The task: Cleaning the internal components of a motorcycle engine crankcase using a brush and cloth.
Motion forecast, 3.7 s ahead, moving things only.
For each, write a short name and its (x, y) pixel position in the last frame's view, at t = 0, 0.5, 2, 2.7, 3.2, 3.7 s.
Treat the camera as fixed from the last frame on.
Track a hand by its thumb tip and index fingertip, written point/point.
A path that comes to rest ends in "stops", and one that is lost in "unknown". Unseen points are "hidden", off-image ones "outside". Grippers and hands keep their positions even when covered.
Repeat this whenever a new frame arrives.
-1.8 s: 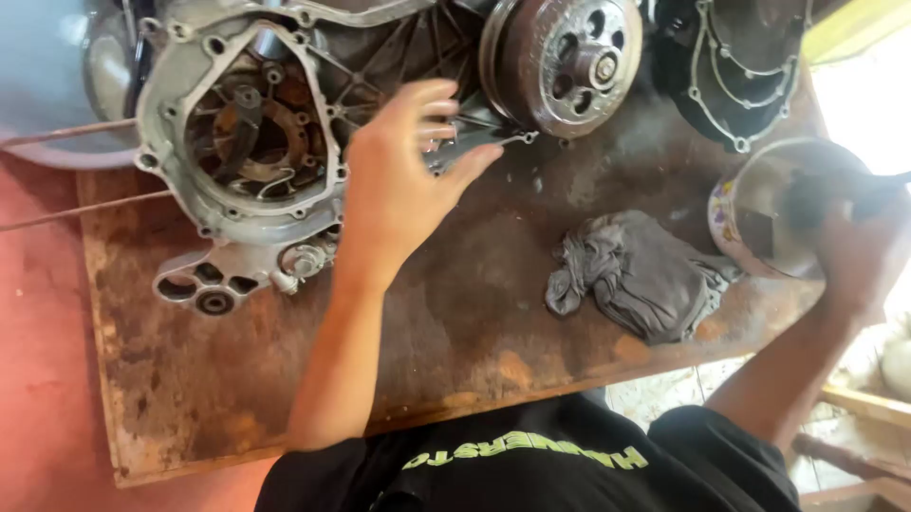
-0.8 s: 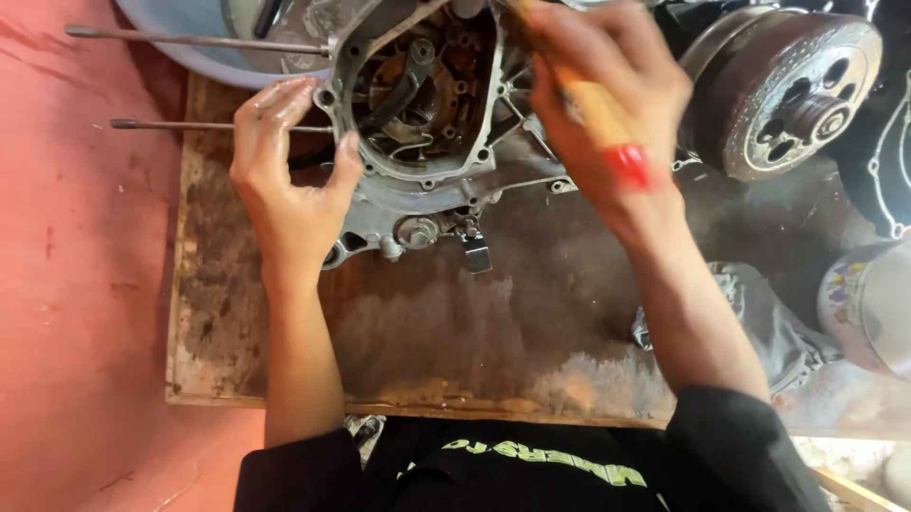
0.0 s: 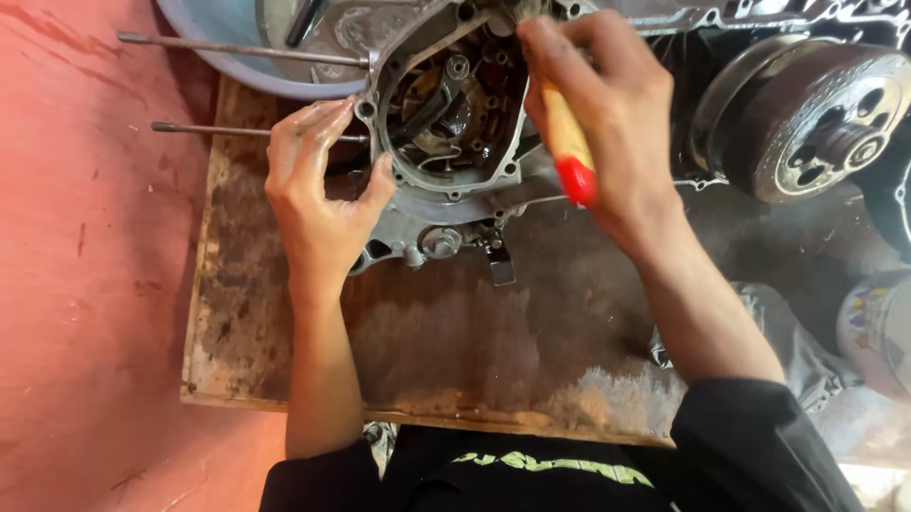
wooden paintbrush with red tip: (559, 121) (524, 131) (462, 134) (542, 89) (551, 70) (529, 58)
left hand: (383, 161)/(352, 111) (371, 152)/(347, 128) (350, 167)/(346, 128) (359, 172)/(349, 133) stops
right hand: (544, 94)/(536, 49) (519, 106)/(514, 74) (391, 120)/(399, 106) (451, 94)/(447, 86) (453, 43)/(452, 37) (428, 52)/(421, 41)

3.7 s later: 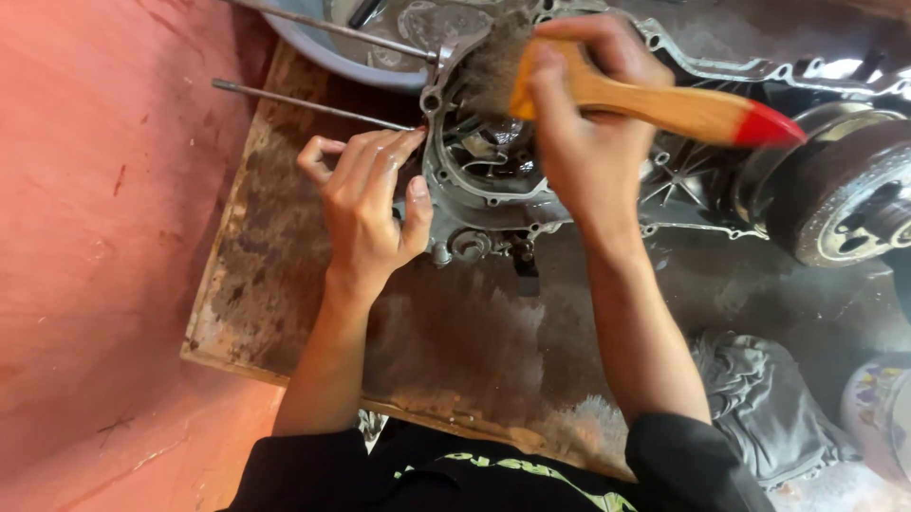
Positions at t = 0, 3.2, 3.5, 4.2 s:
wooden paintbrush with red tip: (626, 100) hidden hidden (556, 125)
left hand: (420, 174)/(417, 134) (409, 178)/(407, 131) (411, 181)/(411, 131) (395, 183)/(408, 128)

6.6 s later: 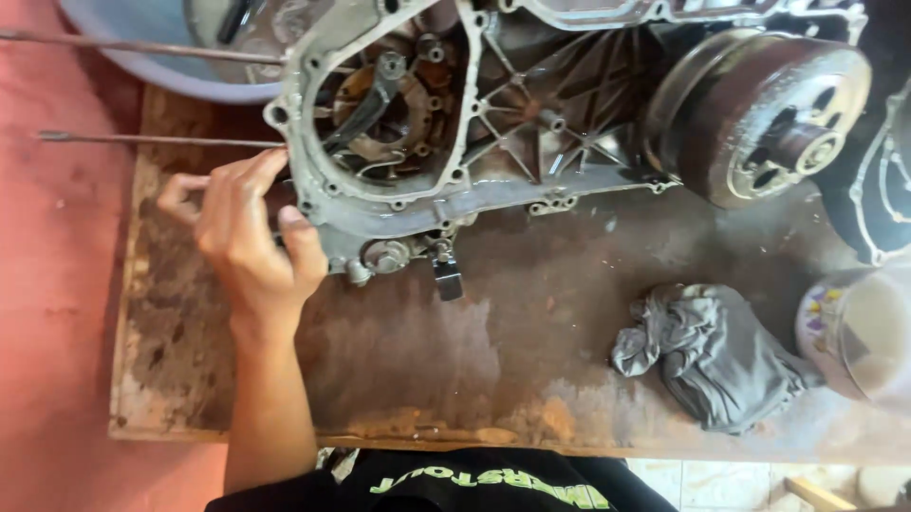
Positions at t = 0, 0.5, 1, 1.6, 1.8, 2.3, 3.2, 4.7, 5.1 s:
wooden paintbrush with red tip: hidden (883, 353) (894, 353) outside outside (909, 324) outside (384, 213) (425, 127)
left hand: (294, 201)/(284, 159) (300, 189)/(287, 151) (288, 202)/(278, 167) (298, 199)/(285, 160) (291, 194)/(281, 147) (284, 185)/(272, 142) (294, 175)/(288, 145) (306, 167)/(282, 140) (287, 175)/(281, 135)

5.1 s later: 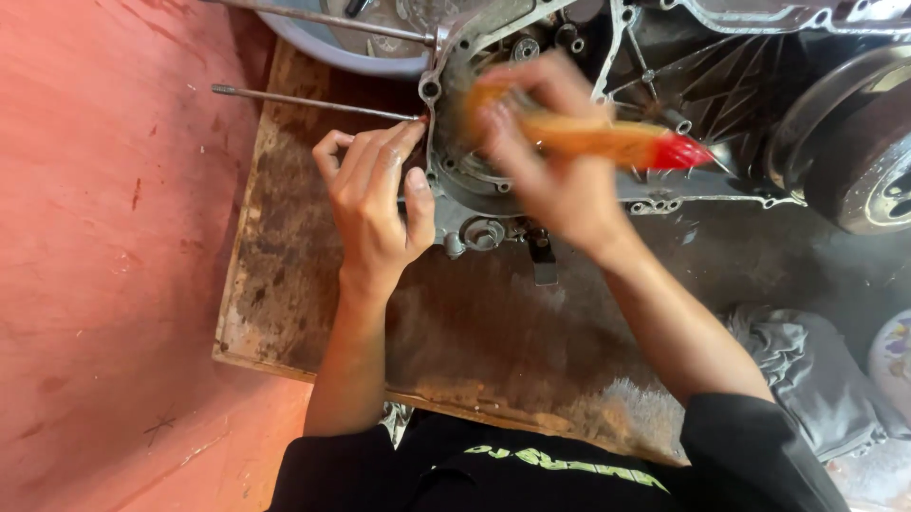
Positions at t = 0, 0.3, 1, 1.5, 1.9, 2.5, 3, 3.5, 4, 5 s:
wooden paintbrush with red tip: (569, 135) (609, 150) (703, 107) (511, 234) (537, 167) (527, 138) (616, 91) (670, 97) (557, 131) hidden
curved black chain tensioner guide: (536, 121) (536, 121) (393, 112) (392, 57) stops
left hand: (420, 163)/(419, 122) (417, 163)/(416, 125) (349, 118)/(360, 98) (338, 52)/(332, 29) unknown
right hand: (485, 128)/(491, 98) (530, 163)/(528, 138) (591, 110)/(590, 81) (468, 217)/(465, 192) (502, 141)/(506, 110) (503, 147)/(505, 125) (542, 63)/(558, 54) (587, 38)/(599, 33) (494, 88)/(511, 83) unknown

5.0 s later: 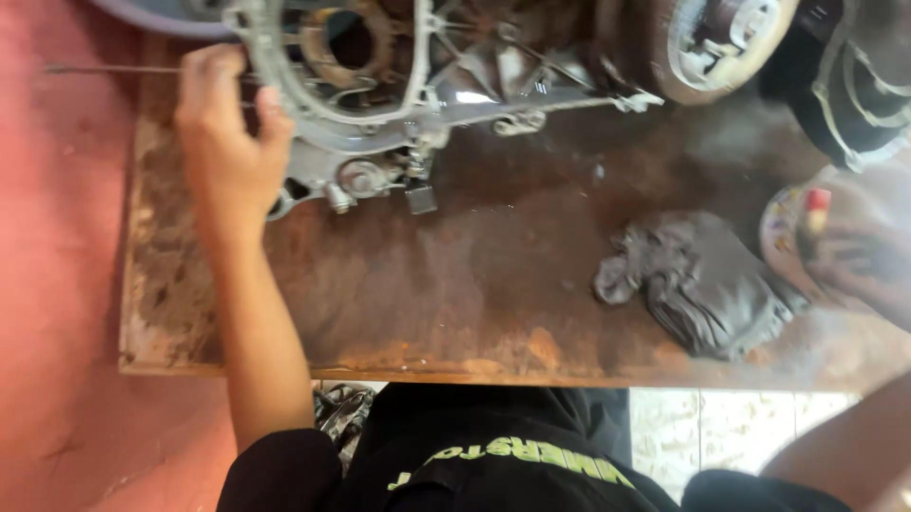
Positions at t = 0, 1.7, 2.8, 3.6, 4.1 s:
small thin scrubbing brush: hidden (512, 204) (341, 58) (335, 63) hidden

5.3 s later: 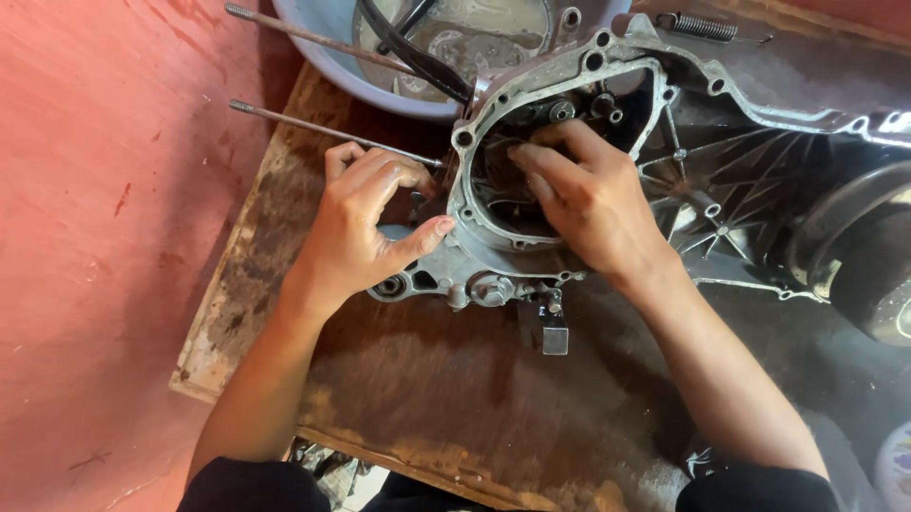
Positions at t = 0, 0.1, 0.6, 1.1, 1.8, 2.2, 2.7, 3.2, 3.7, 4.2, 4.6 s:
small thin scrubbing brush: hidden hidden hidden hidden hidden hidden (490, 213) (517, 182) (523, 147) (502, 157) hidden
left hand: (453, 225)/(417, 190) (453, 224)/(417, 192) (465, 187)/(442, 134) (440, 140)/(441, 115) (435, 132)/(424, 110) (427, 144)/(421, 118) (432, 145)/(422, 126) (429, 142)/(414, 124) (433, 145)/(428, 123) (435, 116)/(434, 99) (424, 101)/(411, 67)
right hand: (527, 178)/(507, 146) (517, 187)/(501, 146) (506, 195)/(498, 152) (502, 161)/(524, 136) (489, 152)/(518, 162) (481, 145)/(507, 159) (490, 189)/(504, 162) (510, 181)/(512, 159) (500, 147)/(520, 145) (485, 155)/(512, 147) (522, 167)/(506, 145)

